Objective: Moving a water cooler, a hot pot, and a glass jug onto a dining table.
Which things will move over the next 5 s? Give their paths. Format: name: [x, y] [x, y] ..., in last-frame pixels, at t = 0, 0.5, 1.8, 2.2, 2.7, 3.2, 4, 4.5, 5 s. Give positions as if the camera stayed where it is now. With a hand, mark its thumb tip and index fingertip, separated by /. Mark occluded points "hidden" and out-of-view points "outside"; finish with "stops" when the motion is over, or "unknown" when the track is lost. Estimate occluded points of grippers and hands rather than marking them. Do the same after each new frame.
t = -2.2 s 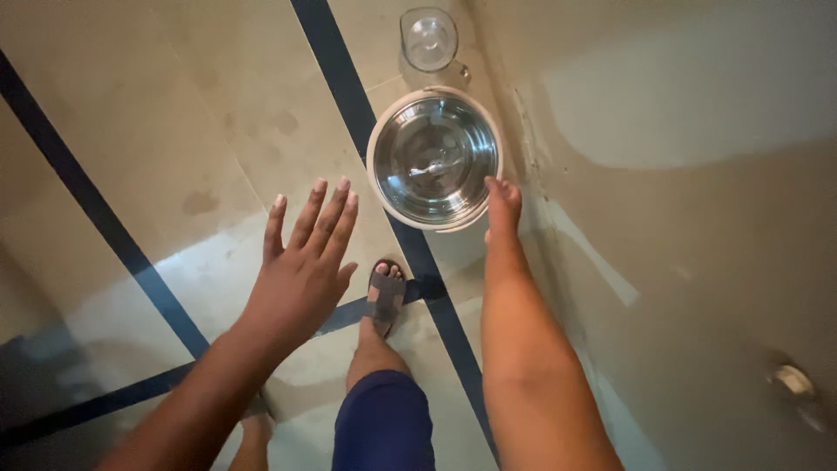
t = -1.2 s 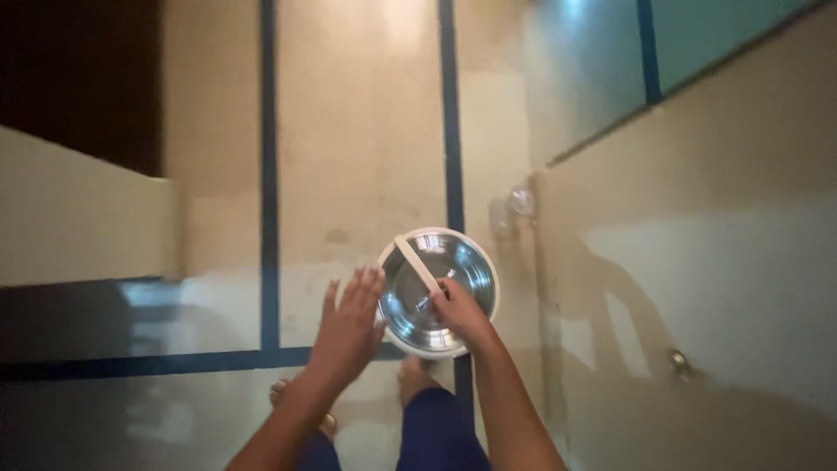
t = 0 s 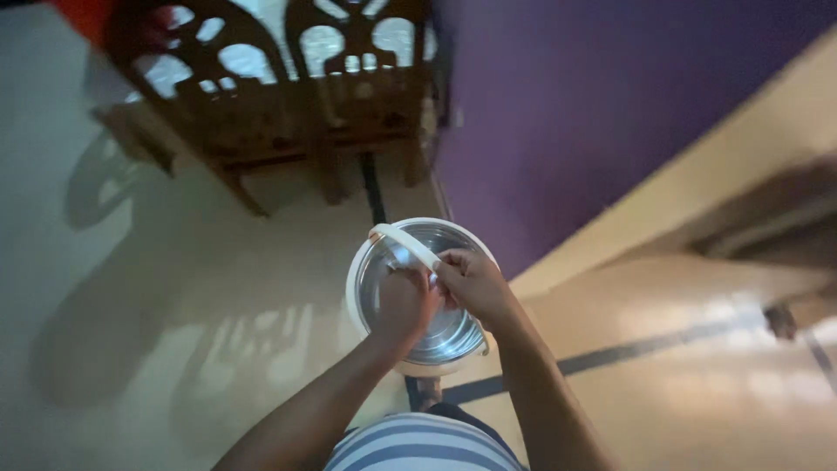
beige hot pot with glass lid: [422, 296] [270, 256] [11, 95] outside outside outside outside outside outside
left hand: [440, 284]/[435, 273] [288, 245]/[280, 250] outside/[32, 84] outside outside outside outside outside outside
right hand: [436, 264]/[428, 273] [241, 222]/[245, 236] outside outside outside outside outside outside outside

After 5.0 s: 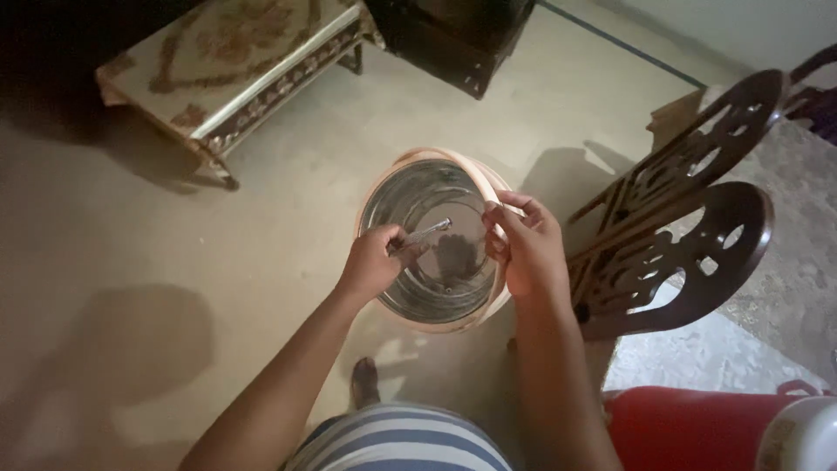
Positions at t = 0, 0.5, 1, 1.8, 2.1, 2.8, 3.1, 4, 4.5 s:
beige hot pot with glass lid: [435, 239] [481, 200] [519, 165] [635, 72] [732, 90] outside outside outside outside
left hand: [423, 249]/[408, 249] [465, 209]/[450, 210] [509, 177]/[496, 172] [592, 104]/[600, 73] [688, 124]/[661, 32] outside outside outside outside
right hand: [494, 205]/[500, 195] [539, 177]/[551, 162] [577, 146]/[588, 139] [698, 71]/[729, 67] [808, 99]/outside outside outside outside outside

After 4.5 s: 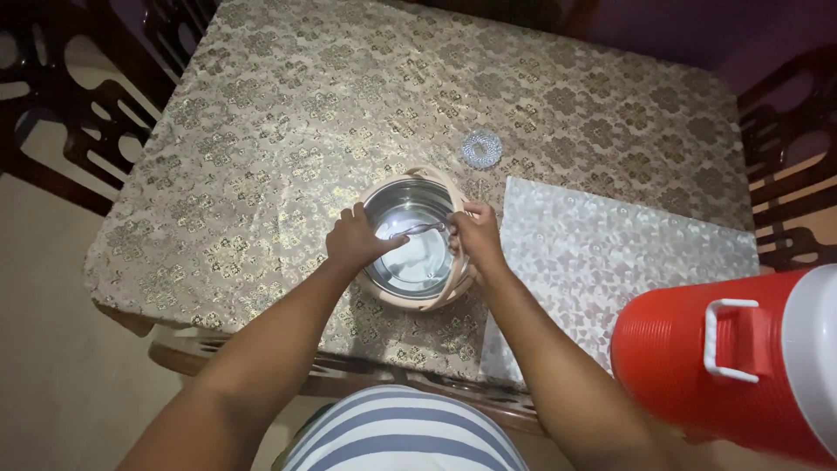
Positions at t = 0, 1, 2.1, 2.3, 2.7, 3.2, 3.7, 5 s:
left hand: [407, 244]/[360, 213] [396, 257]/[400, 232] [397, 260]/[401, 233] [399, 262]/[402, 225] [400, 260]/[392, 215] [389, 276]/[391, 217] [384, 277]/[389, 216] [382, 278]/[388, 215]
right hand: [449, 217]/[464, 206] [469, 236]/[466, 229] [452, 237]/[451, 231] [430, 258]/[417, 247] [430, 269]/[410, 249] [423, 275]/[397, 246] stops

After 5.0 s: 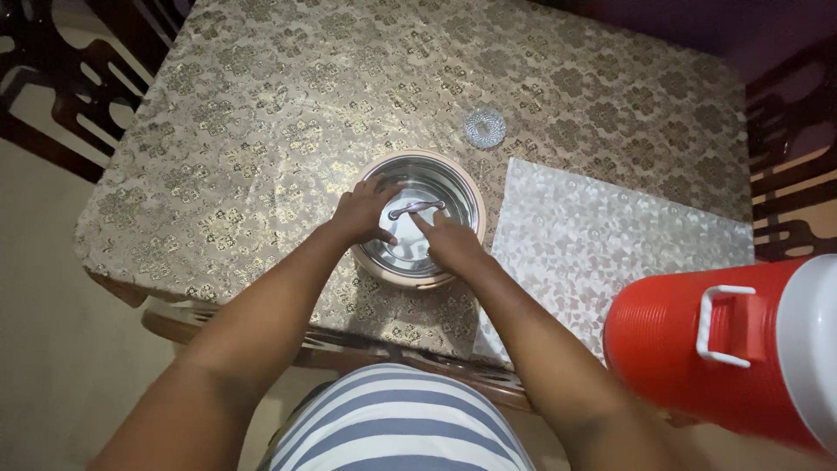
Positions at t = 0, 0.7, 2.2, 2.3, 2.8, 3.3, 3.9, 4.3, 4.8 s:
beige hot pot with glass lid: [417, 220] [417, 220] [422, 221] [422, 220] [423, 198] [424, 196] [423, 194] [430, 157] [434, 156]
left hand: [393, 249]/[403, 185] [392, 249]/[401, 187] [379, 273]/[403, 186] [382, 268]/[402, 181] [388, 246]/[394, 181] [390, 244]/[398, 179] [384, 259]/[393, 176] [371, 190]/[367, 159] [413, 238]/[404, 183]
right hand: [434, 249]/[411, 213] [446, 256]/[433, 211] [459, 287]/[478, 204] [459, 286]/[477, 203] [450, 257]/[442, 203] [439, 228]/[441, 180] [448, 273]/[451, 269] [448, 248]/[441, 225] [448, 227]/[454, 204]

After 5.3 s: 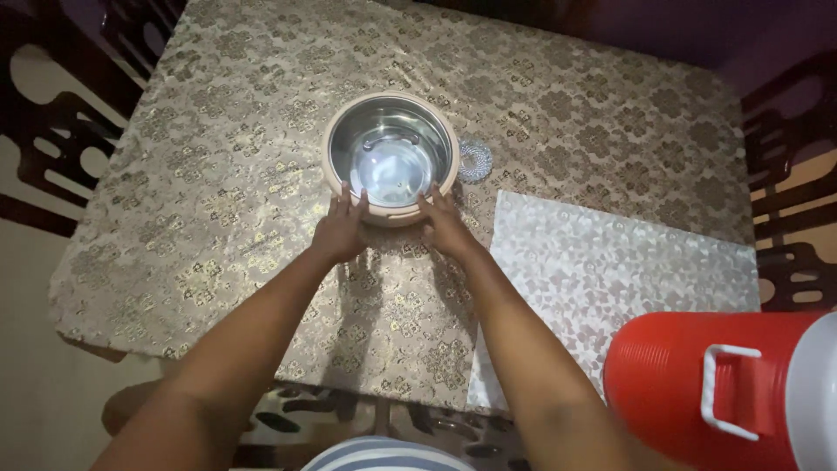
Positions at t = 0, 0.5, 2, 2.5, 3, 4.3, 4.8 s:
beige hot pot with glass lid: [391, 158] [393, 125] [381, 127] [383, 127] [383, 133] [371, 129] [371, 129]
left hand: [362, 235]/[364, 188] [364, 210]/[369, 151] [319, 329]/[357, 304] [351, 189]/[321, 157] [358, 182]/[328, 143] [325, 244]/[313, 187] [339, 247]/[326, 182]
right hand: [429, 232]/[417, 194] [428, 198]/[412, 157] [407, 347]/[388, 318] [411, 196]/[420, 166] [423, 197]/[431, 152] [430, 273]/[458, 231] [430, 259]/[454, 211]

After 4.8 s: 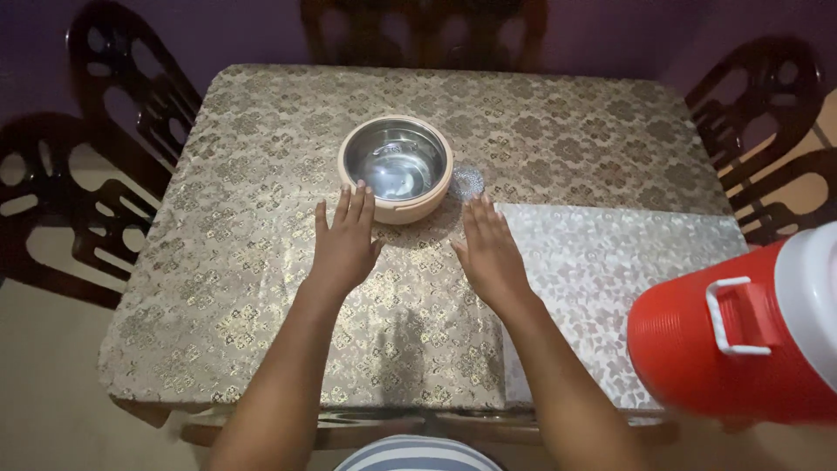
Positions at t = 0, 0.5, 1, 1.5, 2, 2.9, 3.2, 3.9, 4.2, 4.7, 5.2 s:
left hand: [380, 242]/[368, 190] [383, 242]/[380, 194] [377, 245]/[378, 198] [397, 265]/[398, 214] [401, 321]/[394, 260] outside outside outside outside outside outside
right hand: [453, 242]/[469, 202] [449, 238]/[463, 199] [457, 236]/[468, 206] [462, 235]/[470, 198] [501, 305]/[514, 277] outside outside outside outside outside outside

